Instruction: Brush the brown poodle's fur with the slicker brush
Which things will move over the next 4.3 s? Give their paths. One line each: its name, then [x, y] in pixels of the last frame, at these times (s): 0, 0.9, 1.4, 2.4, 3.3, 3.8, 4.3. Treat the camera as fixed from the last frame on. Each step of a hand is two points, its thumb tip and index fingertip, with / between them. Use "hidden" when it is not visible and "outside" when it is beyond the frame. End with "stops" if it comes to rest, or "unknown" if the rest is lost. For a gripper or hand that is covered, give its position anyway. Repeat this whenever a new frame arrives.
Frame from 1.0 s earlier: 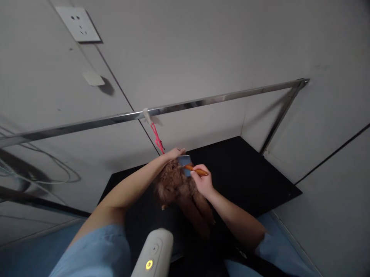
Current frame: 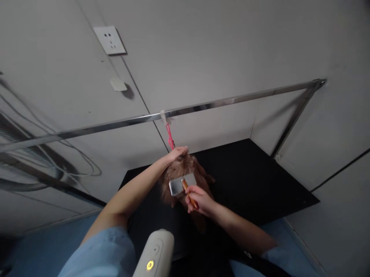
slicker brush with orange handle: [186, 187] [180, 192] [193, 162] [220, 248] [233, 192] [227, 207] hidden
brown poodle: [186, 175] [185, 175] [191, 178] [203, 184] [193, 189] [187, 189] [191, 190]
left hand: [189, 145]/[181, 152] [176, 152]/[172, 161] [181, 165]/[182, 160] [160, 204]/[176, 203] [216, 219]/[211, 204] [185, 210]/[179, 205] [195, 221]/[194, 215]
right hand: [187, 187]/[187, 185] [183, 206]/[180, 206] [183, 172]/[183, 174] [225, 260]/[225, 254] [232, 202]/[231, 200] [222, 216]/[221, 210] unknown

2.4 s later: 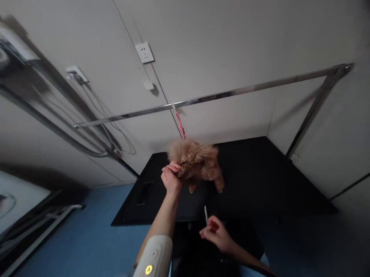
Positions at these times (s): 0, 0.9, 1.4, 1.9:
slicker brush with orange handle: [206, 219] [232, 182] [224, 194] hidden
brown poodle: [195, 162] [197, 174] [192, 173] [192, 171]
left hand: [160, 165]/[174, 170] [212, 202]/[211, 190] [187, 188]/[184, 184] [192, 195]/[193, 192]
right hand: [207, 226]/[210, 225] [228, 191]/[229, 189] [218, 200]/[218, 196] unknown

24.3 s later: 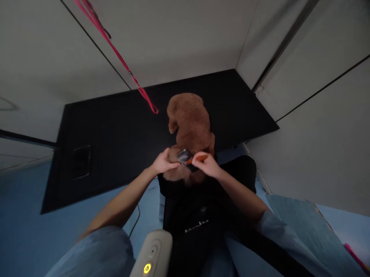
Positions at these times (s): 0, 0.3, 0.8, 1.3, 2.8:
slicker brush with orange handle: [188, 158] [189, 160] [197, 149] [210, 146] [197, 161]
left hand: [179, 164]/[176, 153] [180, 165]/[180, 154] [178, 166]/[180, 156] [179, 167]/[181, 158] [189, 171]/[185, 160]
right hand: [195, 162]/[197, 163] [196, 151]/[197, 153] [199, 152]/[199, 151] [209, 148]/[210, 150] [206, 149]/[208, 153]

